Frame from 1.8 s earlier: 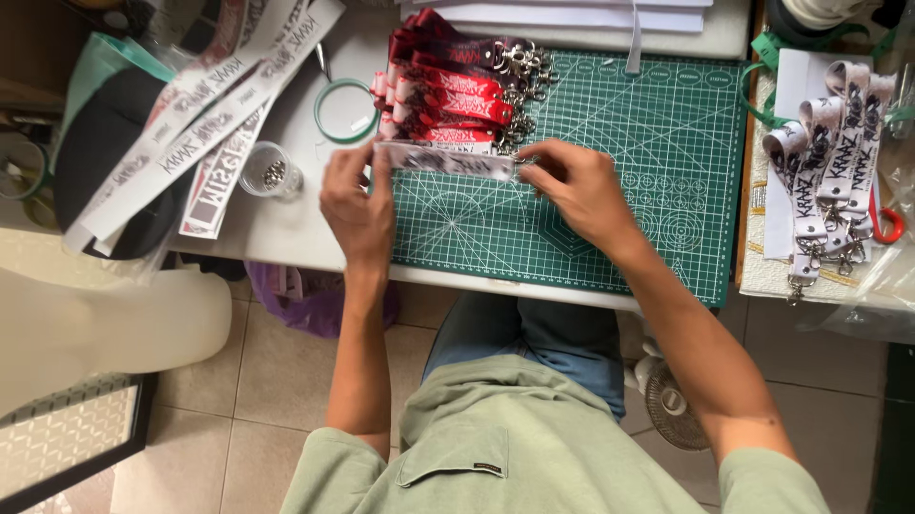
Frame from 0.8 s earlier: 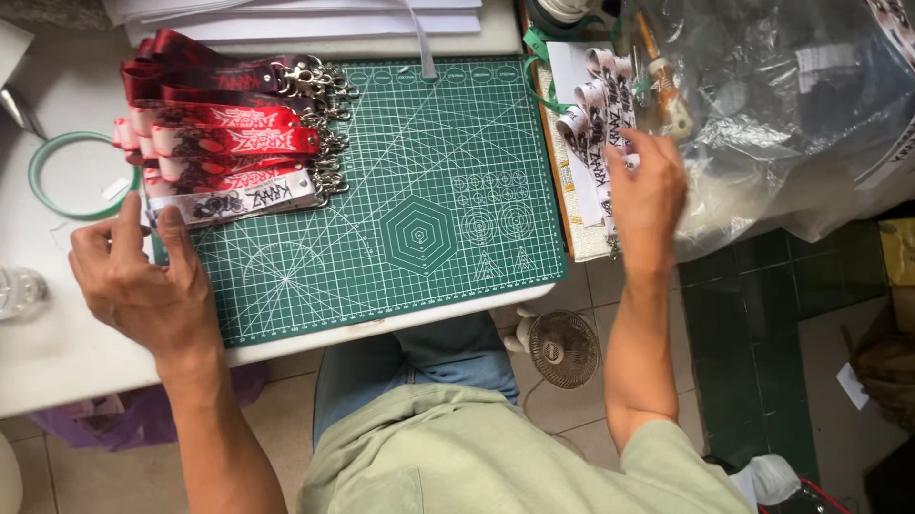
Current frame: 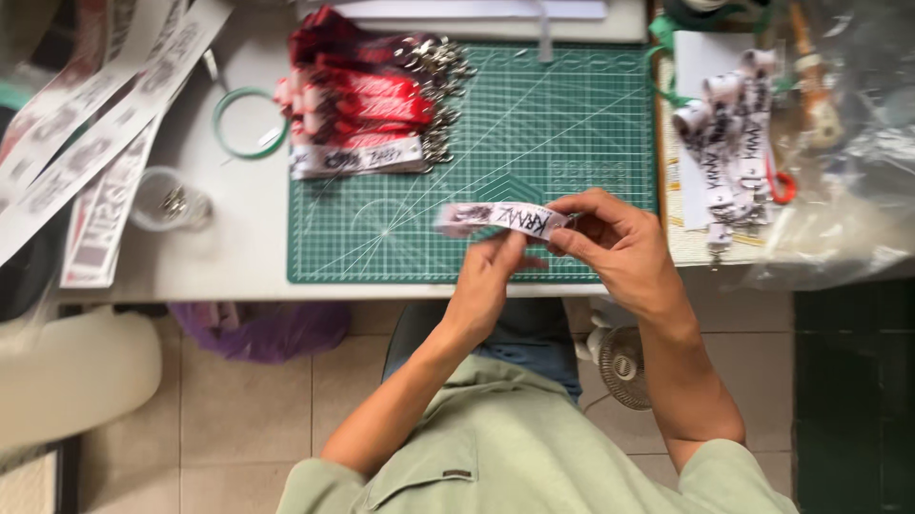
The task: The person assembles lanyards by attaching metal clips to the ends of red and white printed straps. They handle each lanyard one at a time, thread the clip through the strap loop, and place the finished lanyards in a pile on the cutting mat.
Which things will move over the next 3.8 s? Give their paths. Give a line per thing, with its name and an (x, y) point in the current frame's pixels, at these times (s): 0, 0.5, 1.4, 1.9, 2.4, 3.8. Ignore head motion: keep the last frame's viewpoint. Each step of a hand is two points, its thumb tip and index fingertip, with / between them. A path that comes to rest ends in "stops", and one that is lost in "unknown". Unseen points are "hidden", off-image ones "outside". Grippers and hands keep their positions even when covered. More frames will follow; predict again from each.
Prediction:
white printed lanyard with metal clip: (503, 218) (479, 206) (478, 213) (479, 210) (490, 216) (370, 150)
left hand: (521, 232)/(545, 223) (439, 206)/(449, 204) (435, 218)/(433, 196) (428, 216)/(422, 190) (428, 213)/(441, 216) (294, 137)/(268, 123)
right hand: (559, 233)/(554, 206) (541, 229)/(533, 215) (542, 228)/(543, 195) (546, 222)/(542, 193) (561, 204)/(555, 224) (435, 142)/(440, 124)

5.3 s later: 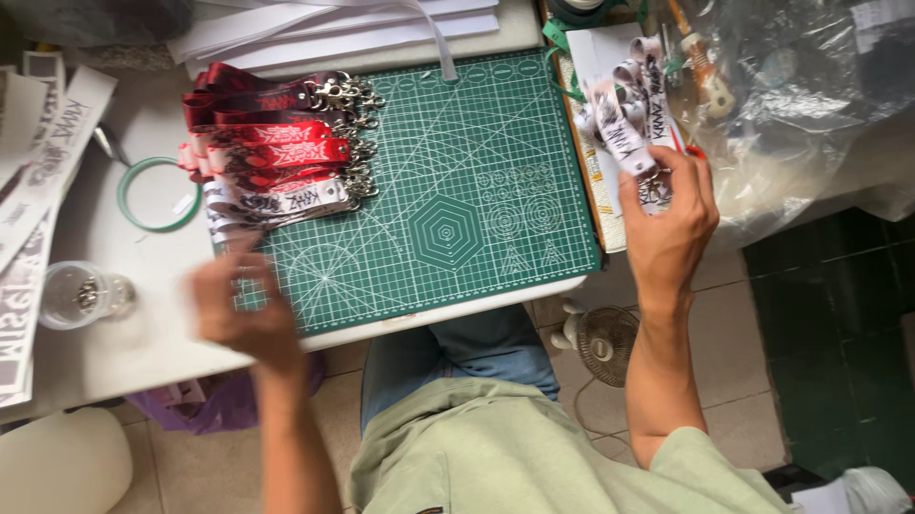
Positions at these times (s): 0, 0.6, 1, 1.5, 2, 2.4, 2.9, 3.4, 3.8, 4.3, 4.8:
white printed lanyard with metal clip: (620, 134) (414, 251) (402, 243) (403, 240) (406, 240) (411, 242) (414, 241) (408, 242) (391, 225) stops
left hand: (250, 249)/(249, 248) (410, 254)/(441, 253) (358, 251)/(373, 241) (339, 254)/(338, 239) (342, 255)/(336, 238) (346, 253)/(340, 237) (351, 253)/(340, 231) (341, 244)/(331, 221) (331, 196)/(329, 180) stops
right hand: (624, 178)/(650, 156) (464, 266)/(456, 227) (488, 243)/(481, 217) (492, 239)/(487, 212) (496, 241)/(488, 215) (499, 238)/(492, 213) (504, 236)/(498, 210) (496, 257)/(484, 227) (462, 270)/(461, 240) stops

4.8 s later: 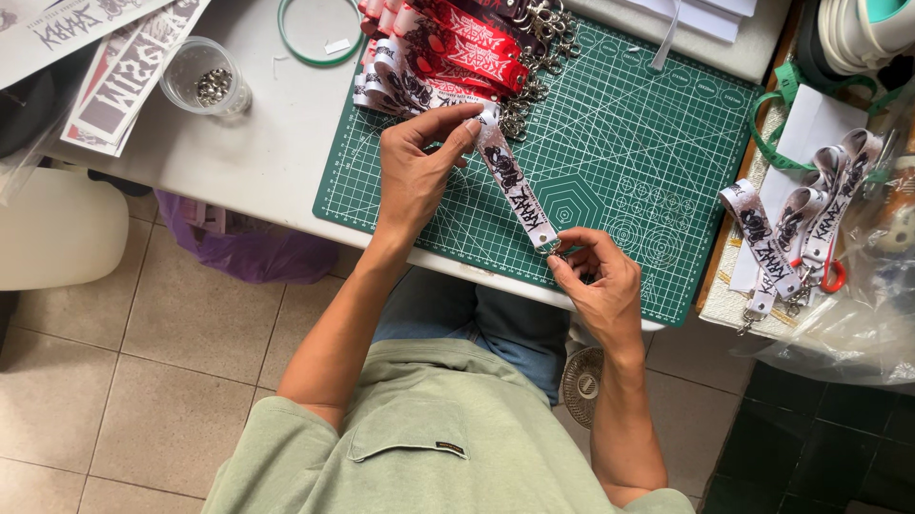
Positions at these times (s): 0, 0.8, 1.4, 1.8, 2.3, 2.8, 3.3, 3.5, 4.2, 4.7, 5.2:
left hand: (476, 126)/(480, 108) (469, 141)/(480, 130) (472, 146)/(475, 125) (469, 144)/(477, 126) (468, 141)/(479, 120) (468, 135)/(476, 109) stops
right hand: (550, 259)/(561, 236) (572, 245)/(573, 230) (573, 244)/(578, 233) (568, 248)/(574, 241) (564, 254)/(568, 247) (560, 258)/(563, 249) (557, 260)/(558, 253) stops

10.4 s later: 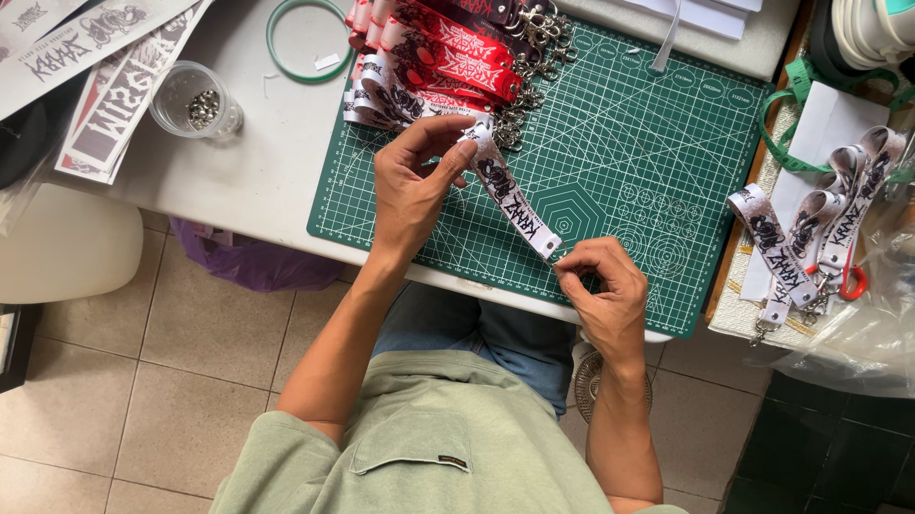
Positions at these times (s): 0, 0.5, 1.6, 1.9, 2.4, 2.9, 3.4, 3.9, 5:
white printed lanyard with metal clip: (510, 197) (512, 195) (443, 124) (440, 88) (441, 98) stops
white printed lanyard with metal clip: (772, 243) (772, 243) (772, 243) (772, 243) (772, 243) (777, 249) (760, 245) (610, 276) (589, 234)
left hand: (473, 146)/(474, 122) (470, 145)/(471, 122) (362, 85)/(365, 61) (361, 39)/(357, 11) (331, 61)/(337, 47) (328, 89)/(329, 71) (341, 89)/(337, 85) (589, 331)/(591, 309) (499, 227)/(514, 221)
right hand: (558, 270)/(560, 261) (560, 268)/(562, 258) (528, 159)/(530, 148) (516, 111)/(522, 96) (551, 229)/(552, 203) (789, 311)/(810, 291) (774, 294)/(802, 289) (616, 251)/(615, 237) (638, 237)/(633, 233)

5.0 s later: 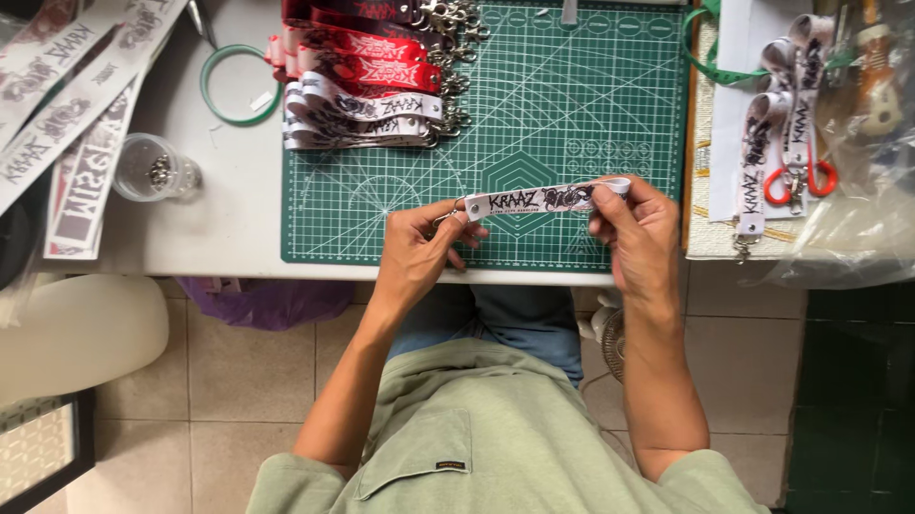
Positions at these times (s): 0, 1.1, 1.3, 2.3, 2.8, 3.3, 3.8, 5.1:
white printed lanyard with metal clip: (543, 198) (528, 186) stops
left hand: (462, 213)/(477, 203) (444, 196)/(458, 181) stops

